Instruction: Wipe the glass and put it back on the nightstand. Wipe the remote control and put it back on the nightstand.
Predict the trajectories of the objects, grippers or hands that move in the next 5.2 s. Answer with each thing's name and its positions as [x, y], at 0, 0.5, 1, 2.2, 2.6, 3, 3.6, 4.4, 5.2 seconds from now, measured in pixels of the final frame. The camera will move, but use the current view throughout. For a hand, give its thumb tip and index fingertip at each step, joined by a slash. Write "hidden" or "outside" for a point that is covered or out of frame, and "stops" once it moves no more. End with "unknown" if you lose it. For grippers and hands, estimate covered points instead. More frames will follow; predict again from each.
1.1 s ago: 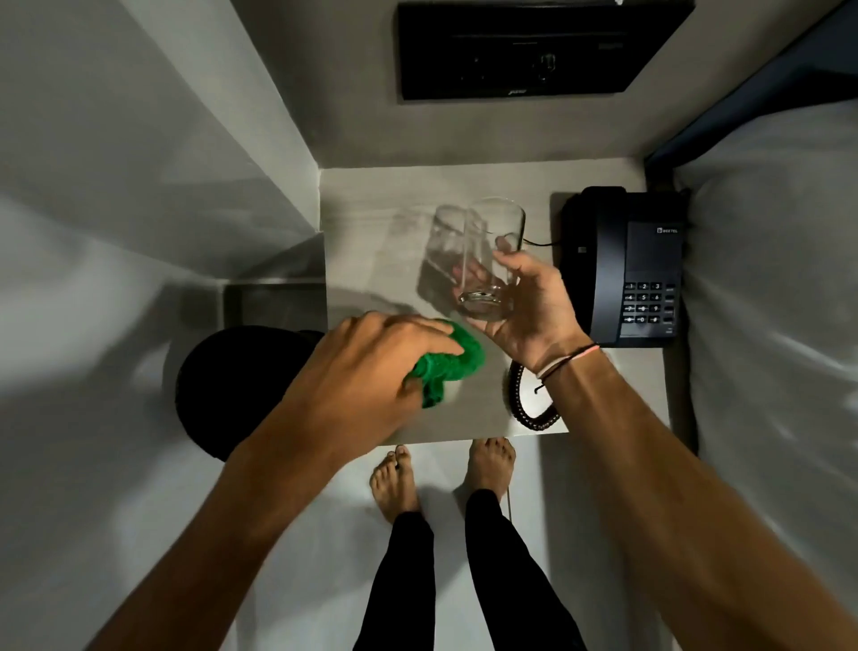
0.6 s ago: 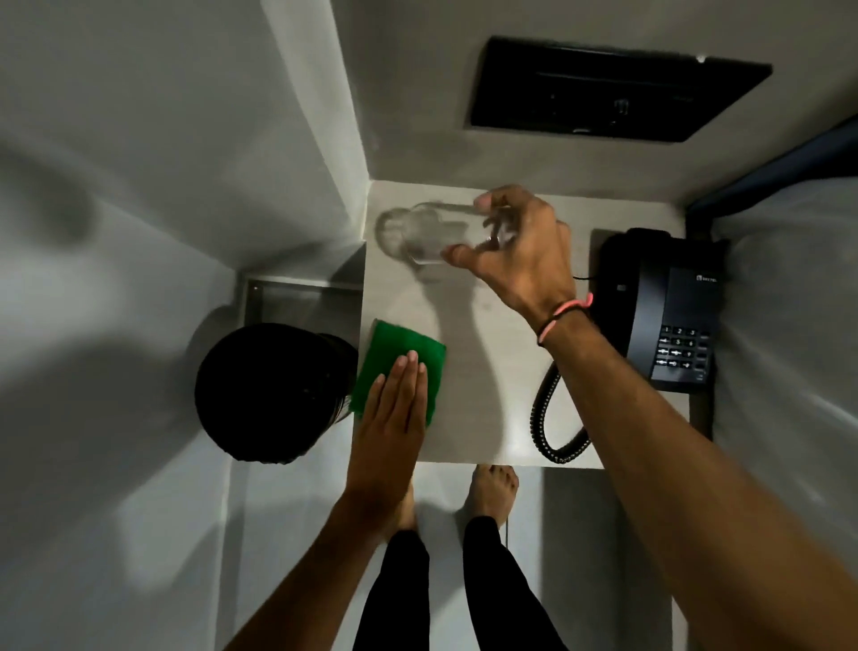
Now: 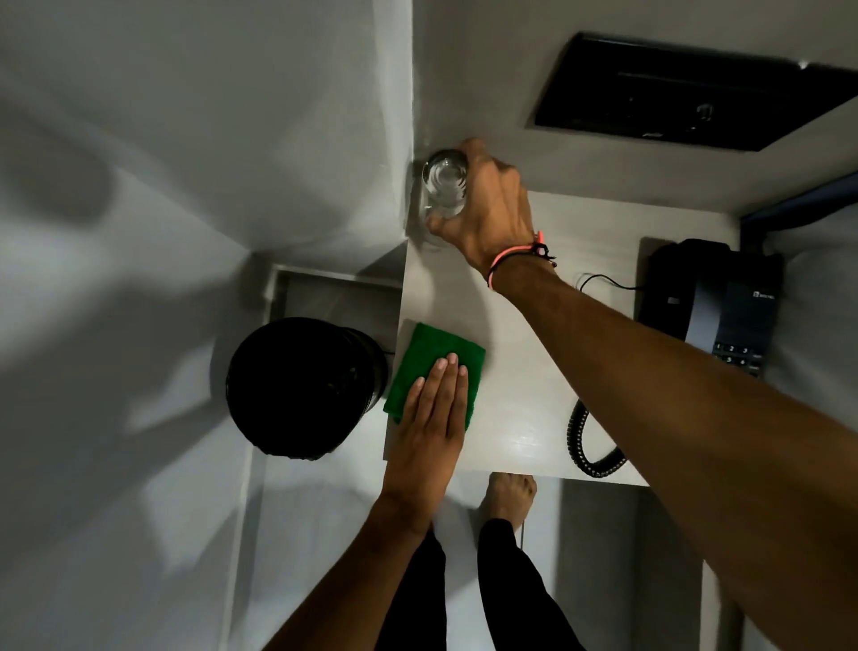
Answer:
green cleaning cloth: [436, 376] [442, 366] [723, 310] outside outside outside [772, 345] [775, 252] [772, 516]
black remote control: hidden hidden hidden outside outside [855, 432] [725, 309] [672, 332] [704, 338]
left hand: [441, 421]/[455, 371] [452, 403]/[463, 364] [649, 362]/[723, 295] outside outside [828, 376]/outside [683, 395]/[801, 328] [704, 293]/[826, 223] [693, 515]/[827, 465]
right hand: [430, 216]/[458, 156] [476, 279]/[514, 216] [773, 361]/[857, 293] outside outside outside [767, 289]/[689, 282] [729, 306]/[664, 284] [743, 280]/[714, 304]

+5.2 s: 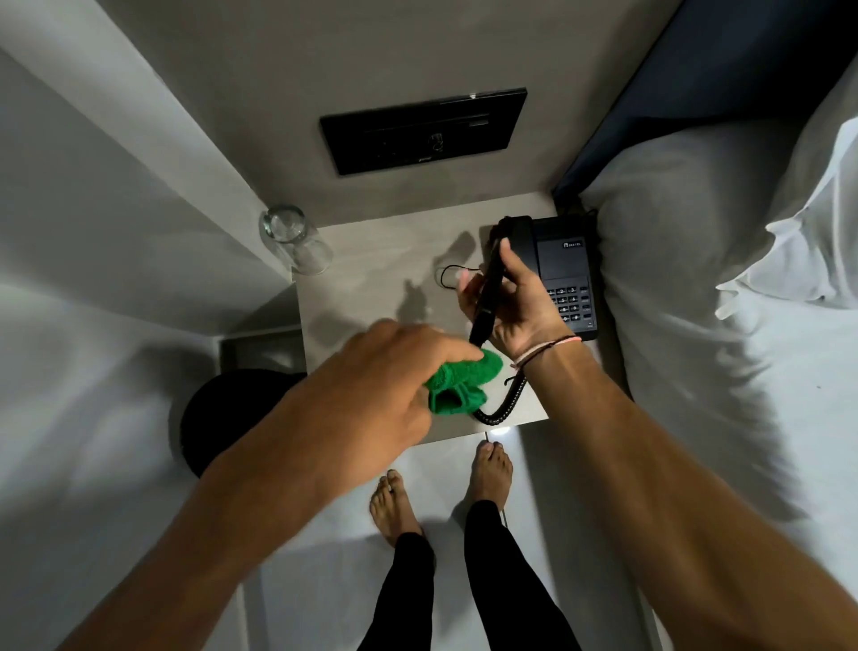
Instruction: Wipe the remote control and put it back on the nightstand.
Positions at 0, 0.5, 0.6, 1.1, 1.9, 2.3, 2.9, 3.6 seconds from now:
green cleaning cloth: [459, 380] [441, 217] [449, 240] [431, 386] [210, 552] hidden outside outside
black remote control: [491, 289] [449, 299] [460, 283] [442, 287] [416, 311] stops
left hand: [414, 394]/[481, 339] [417, 249]/[462, 207] [418, 292]/[465, 227] [380, 419]/[443, 348] [157, 563]/[123, 553] unknown
right hand: [496, 241]/[483, 263] [456, 274]/[442, 243] [470, 258]/[452, 232] [426, 289]/[458, 275] [191, 445]/[196, 427] unknown

